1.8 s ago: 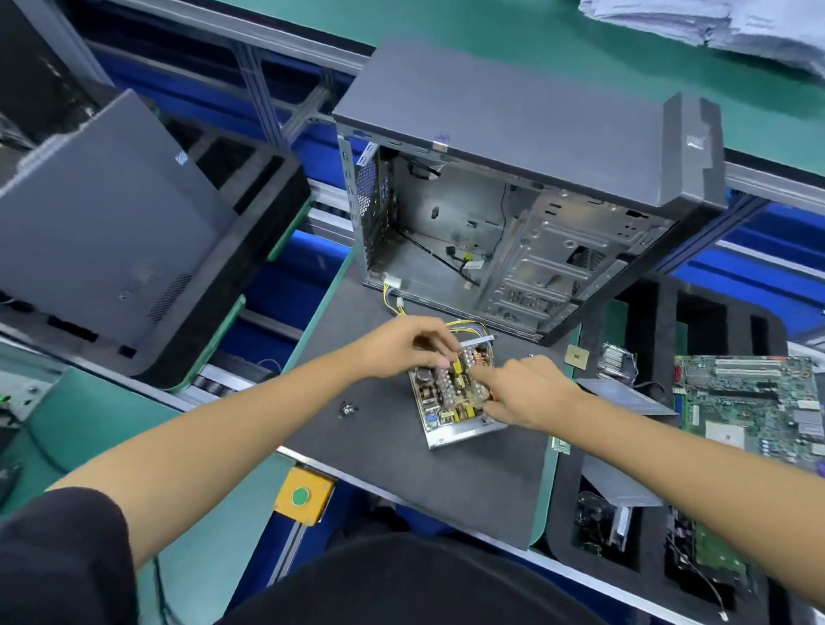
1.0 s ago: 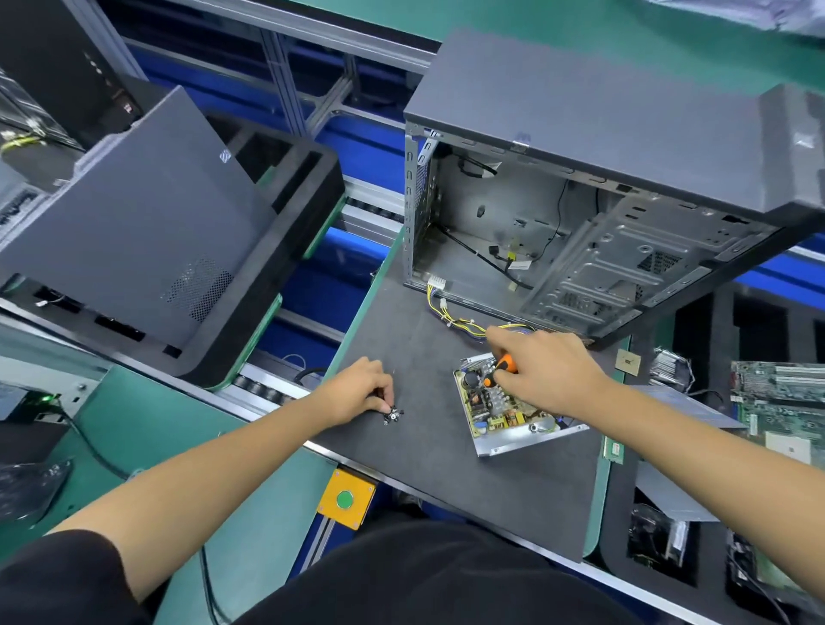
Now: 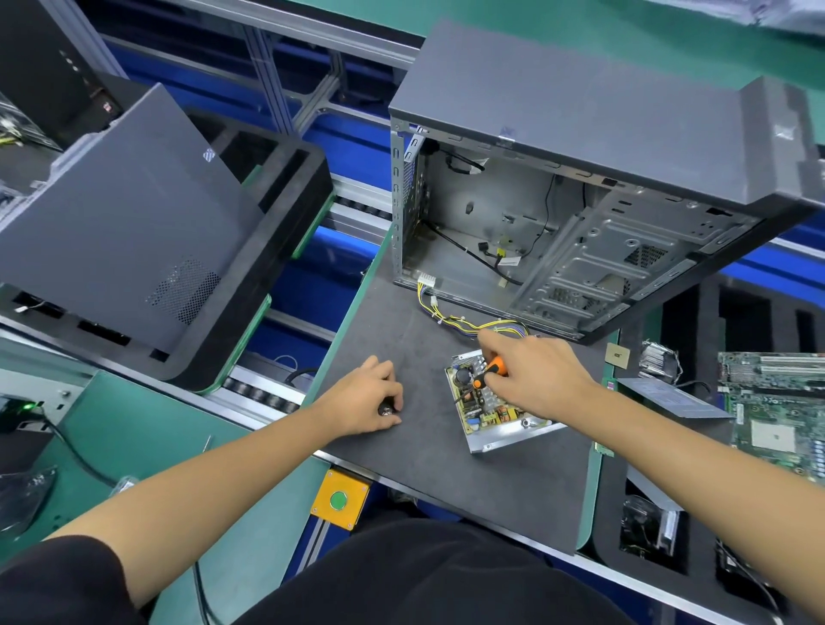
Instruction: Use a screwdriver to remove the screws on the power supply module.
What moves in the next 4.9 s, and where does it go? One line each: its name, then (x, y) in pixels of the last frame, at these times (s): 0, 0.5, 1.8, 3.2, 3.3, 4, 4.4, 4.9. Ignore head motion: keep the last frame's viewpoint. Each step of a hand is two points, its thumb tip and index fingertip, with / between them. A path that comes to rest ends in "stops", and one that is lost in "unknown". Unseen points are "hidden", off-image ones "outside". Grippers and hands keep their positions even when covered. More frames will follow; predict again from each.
orange-handled screwdriver: (495, 367) (500, 367) (517, 379) (514, 389) (513, 389) (506, 402) (500, 410) (492, 412)
left hand: (403, 420)/(400, 406) (412, 407)/(407, 403) (466, 425)/(465, 419) (465, 437)/(463, 420) (465, 435)/(464, 420) (458, 436)/(459, 420) stops
right hand: (495, 372)/(497, 359) (500, 373)/(504, 361) (514, 385)/(518, 374) (515, 397)/(519, 384) (516, 396)/(518, 383) (508, 405)/(505, 393) (501, 412)/(504, 399) (491, 412)/(491, 402)

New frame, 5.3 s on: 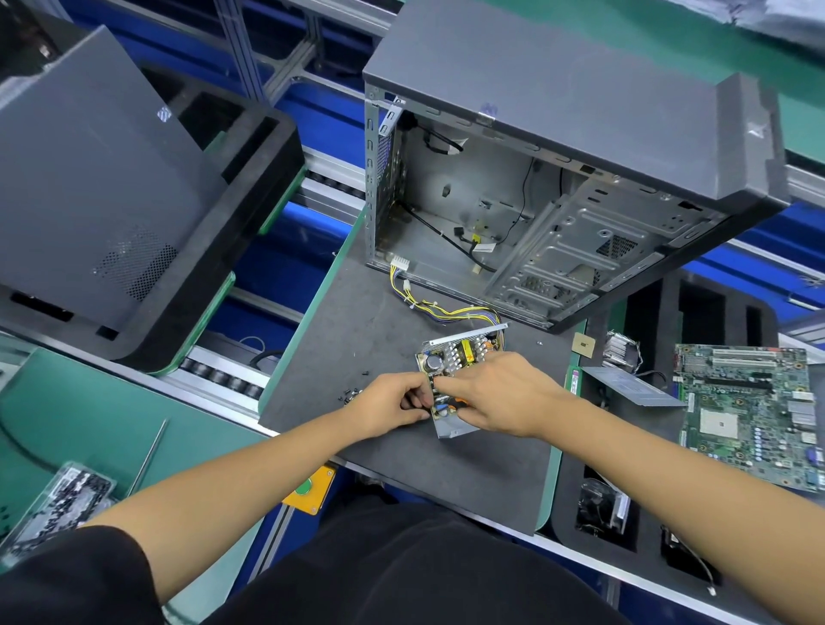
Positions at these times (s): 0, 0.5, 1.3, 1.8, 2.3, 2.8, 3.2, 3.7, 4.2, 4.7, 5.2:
left hand: (425, 414)/(428, 402) (436, 422)/(429, 404) (431, 418)/(426, 396) (427, 420)/(429, 398) (428, 419)/(428, 399) (429, 418)/(429, 398) (438, 421)/(445, 394) (441, 405)/(443, 399) (448, 408)/(445, 398) (447, 413)/(445, 397) (446, 408)/(439, 399)
right hand: (454, 401)/(446, 390) (460, 392)/(457, 383) (470, 391)/(472, 380) (469, 396)/(469, 384) (456, 398)/(456, 388) (449, 397)/(442, 388) (443, 395)/(434, 387) (445, 395)/(440, 378) (443, 390)/(440, 376) (440, 395)/(433, 378) (444, 395)/(445, 384)

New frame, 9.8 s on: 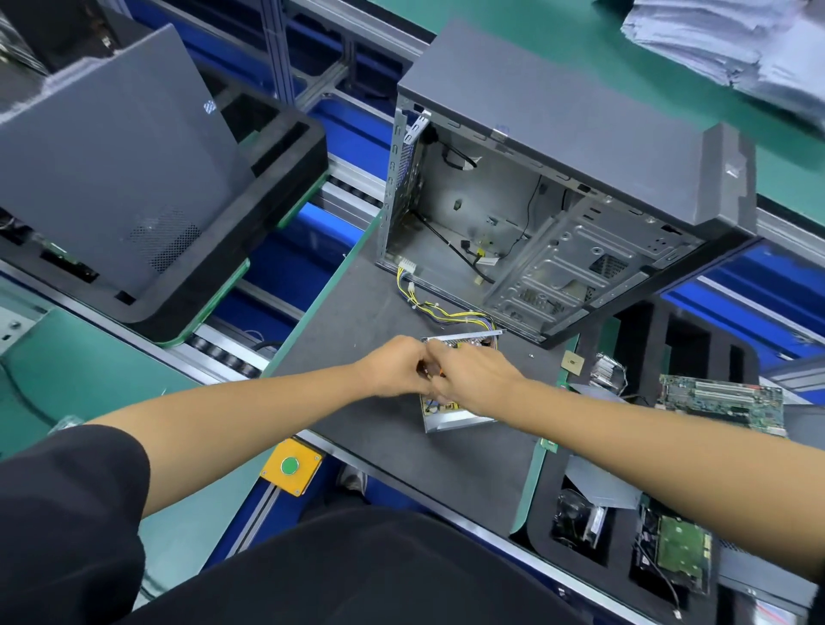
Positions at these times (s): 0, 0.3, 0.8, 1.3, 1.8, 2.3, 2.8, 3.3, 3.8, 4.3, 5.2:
left hand: (439, 402)/(434, 387) (444, 407)/(448, 391) (440, 410)/(436, 391) (441, 400)/(439, 384) (446, 409)/(452, 391) (434, 404)/(438, 383) (427, 387)/(432, 356) (418, 375)/(435, 362) stops
right hand: (439, 380)/(438, 367) (443, 380)/(436, 370) (437, 385)/(430, 376) (437, 371)/(443, 363) (442, 381)/(433, 370) (438, 381)/(431, 376) (448, 379)/(427, 370) (446, 379)/(427, 370) (434, 381)/(430, 370) (441, 382)/(421, 377) (436, 387)/(427, 386)

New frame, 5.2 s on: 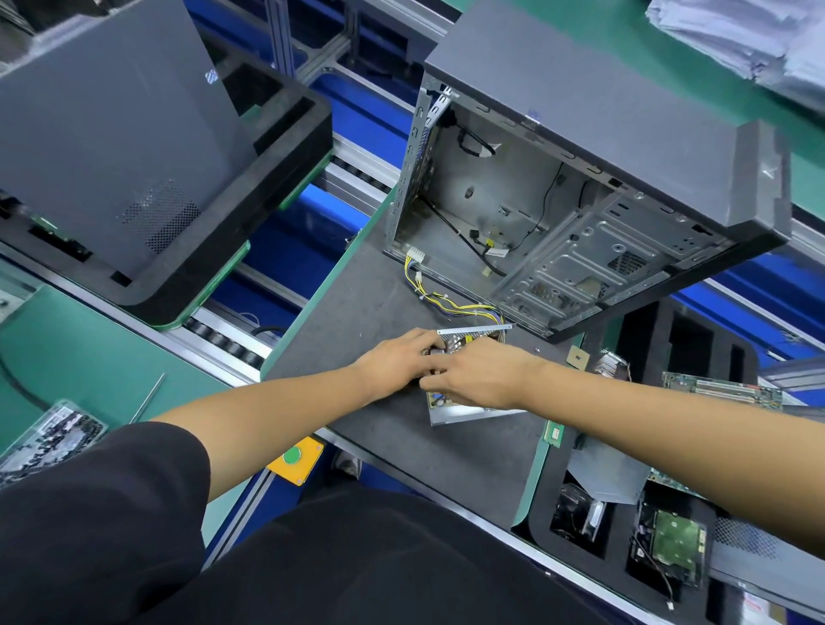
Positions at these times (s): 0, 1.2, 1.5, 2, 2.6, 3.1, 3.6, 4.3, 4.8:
left hand: (425, 368)/(442, 354) (419, 370)/(443, 360) (420, 372)/(439, 360) (420, 367)/(436, 354) (422, 371)/(441, 362) (426, 374)/(440, 364) (437, 403)/(428, 388) (434, 411)/(422, 411) (436, 409)/(424, 409)
right hand: (447, 381)/(437, 380) (447, 391)/(442, 380) (443, 382)/(429, 362) (450, 377)/(431, 357) (448, 387)/(452, 363) (474, 392)/(469, 380) (460, 379)/(455, 369) (443, 397)/(429, 392) (452, 386)/(432, 380)

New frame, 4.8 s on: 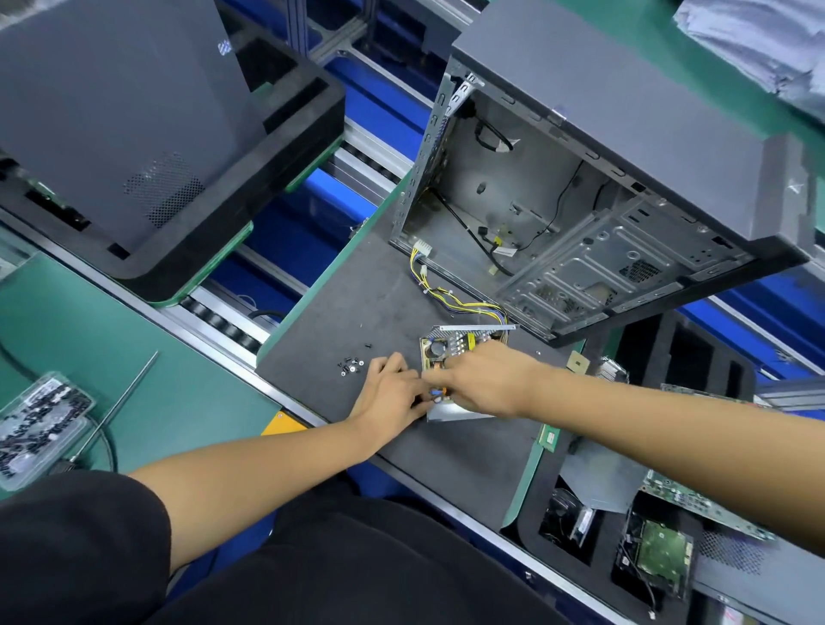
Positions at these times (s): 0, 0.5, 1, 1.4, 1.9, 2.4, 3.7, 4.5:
left hand: (433, 406)/(421, 405) (432, 402)/(420, 402) (427, 360)/(441, 346) (425, 354)/(441, 351) (433, 358)/(442, 352) (421, 350)/(445, 349) (380, 359)/(381, 339) (413, 362)/(416, 357)
right hand: (453, 383)/(433, 377) (462, 386)/(437, 389) (469, 386)/(453, 384) (472, 393)/(467, 391) (472, 370)/(446, 363) (453, 377)/(443, 365) (459, 349)/(469, 349) (460, 331)/(471, 326)

